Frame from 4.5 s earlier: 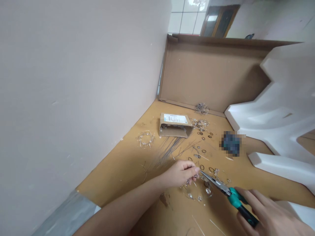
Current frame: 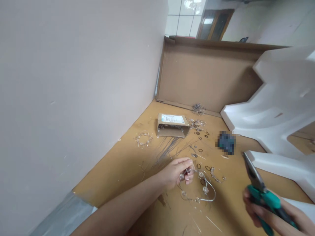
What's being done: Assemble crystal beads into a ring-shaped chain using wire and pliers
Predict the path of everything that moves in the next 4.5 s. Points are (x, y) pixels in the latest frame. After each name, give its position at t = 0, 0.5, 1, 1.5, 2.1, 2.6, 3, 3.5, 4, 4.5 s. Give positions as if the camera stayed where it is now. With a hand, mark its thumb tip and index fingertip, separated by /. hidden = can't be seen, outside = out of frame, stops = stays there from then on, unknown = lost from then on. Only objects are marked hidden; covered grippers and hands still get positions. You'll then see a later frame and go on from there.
crystal bead and wire ring: (196, 186) (196, 181) (196, 180) (195, 182) (197, 182) (200, 178) (198, 177) (197, 178) (199, 179) (199, 182)
left hand: (194, 161)/(191, 170) (192, 162)/(193, 168) (189, 165)/(189, 165) (192, 175)/(188, 168) (190, 173)/(195, 172) (192, 174)/(203, 165) (190, 175)/(198, 164) (184, 179)/(200, 161) (189, 177)/(205, 163) (190, 186)/(203, 168)

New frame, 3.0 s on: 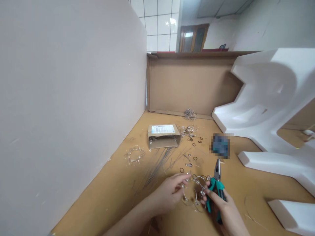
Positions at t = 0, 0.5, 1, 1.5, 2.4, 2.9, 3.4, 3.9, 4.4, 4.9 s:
green-handled needle-nose pliers: (217, 184) (216, 184) (217, 183) (216, 184) (215, 183) (226, 191) (229, 191) stops
crystal bead and wire ring: (194, 192) (192, 193) (194, 194) (194, 198) (196, 191) (193, 188) (192, 192) (193, 190) (193, 191) (197, 200)
left hand: (185, 190)/(192, 177) (178, 196)/(192, 173) (183, 194)/(197, 175) (185, 205)/(197, 181) (188, 193)/(185, 177) (185, 193)/(186, 176) (190, 202)/(192, 183) (189, 200)/(189, 182) (190, 202)/(187, 191) (196, 211)/(191, 202)
right hand: (205, 187)/(206, 185) (205, 187)/(205, 185) (206, 188)/(207, 185) (206, 191)/(206, 187) (212, 189)/(214, 183) (222, 197)/(226, 183) (195, 195)/(197, 169) (205, 187)/(200, 179) (194, 204)/(194, 176) (191, 209)/(188, 183)

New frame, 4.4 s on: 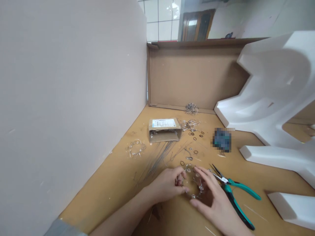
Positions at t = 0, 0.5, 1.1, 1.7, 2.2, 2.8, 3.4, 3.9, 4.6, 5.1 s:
crystal bead and wire ring: (192, 182) (196, 191) (198, 189) (204, 190) (202, 191) (201, 186) (200, 194) (198, 189) (195, 192) (195, 186)
left hand: (189, 193)/(186, 183) (195, 201)/(190, 193) (189, 197)/(196, 176) (194, 191)/(197, 171) (203, 208)/(194, 165) (208, 219)/(188, 161) (204, 212)/(196, 174) (194, 217)/(191, 170) (188, 188)/(188, 186) (187, 181)/(186, 181)
right hand: (193, 194)/(194, 168) (190, 199)/(188, 175) (195, 194)/(195, 181) (204, 187)/(204, 180) (206, 184)/(203, 176) (201, 186)/(202, 176) (193, 197)/(199, 177) (190, 195)/(195, 173) (188, 196)/(194, 171) (193, 191)/(203, 168)

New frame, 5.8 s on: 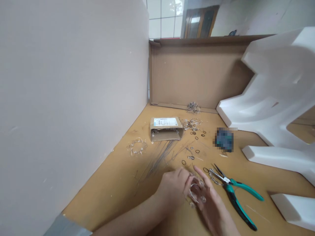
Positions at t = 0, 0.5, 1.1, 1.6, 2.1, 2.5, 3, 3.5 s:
crystal bead and wire ring: (195, 191) (192, 190) (189, 183) (194, 194) (201, 191) (202, 191) (202, 187) (186, 182)
left hand: (189, 177)/(188, 180) (187, 174)/(185, 180) (180, 166)/(180, 172) (188, 174)/(188, 181) (196, 189)/(196, 177) (194, 183)/(191, 184) (191, 172)/(188, 175) (179, 177)/(179, 177)
right hand: (210, 185)/(195, 169) (206, 182)/(199, 175) (206, 193)/(202, 201) (183, 202)/(200, 169) (194, 190)/(201, 170) (194, 189)/(204, 169) (192, 188)/(203, 170) (187, 195)/(192, 169)

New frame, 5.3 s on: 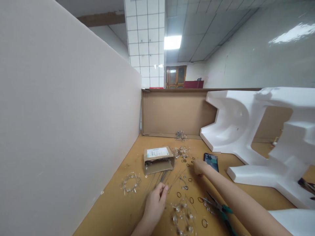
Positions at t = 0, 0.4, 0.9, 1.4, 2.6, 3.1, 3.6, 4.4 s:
green-handled needle-nose pliers: (222, 209) (222, 209) (222, 209) (222, 209) (222, 209) (222, 209) (227, 212) (206, 203)
short thin silver wire: hidden hidden (182, 185) (179, 186) (181, 198) (181, 200) (181, 197) (181, 204)
left hand: (166, 187)/(165, 196) (167, 188)/(167, 196) (179, 191)/(181, 193) (180, 187)/(178, 190) (182, 197)/(176, 198) (181, 201)/(179, 203) (178, 196)/(175, 200) (179, 202)/(178, 207)
right hand: (190, 167)/(191, 162) (193, 173)/(194, 170) (183, 192)/(182, 188) (178, 190)/(182, 194) (180, 206)/(184, 207) (199, 197)/(198, 194) (234, 221)/(229, 211) (212, 203)/(207, 196)

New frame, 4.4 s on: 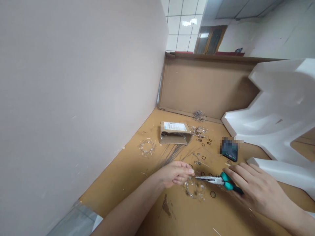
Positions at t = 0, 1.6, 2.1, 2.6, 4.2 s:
green-handled needle-nose pliers: (223, 181) hidden (220, 184) (211, 178) (238, 192)
left hand: (195, 173)/(191, 175) (193, 169)/(185, 176) (193, 166)/(182, 173) (194, 168)/(182, 174) (194, 174)/(187, 183)

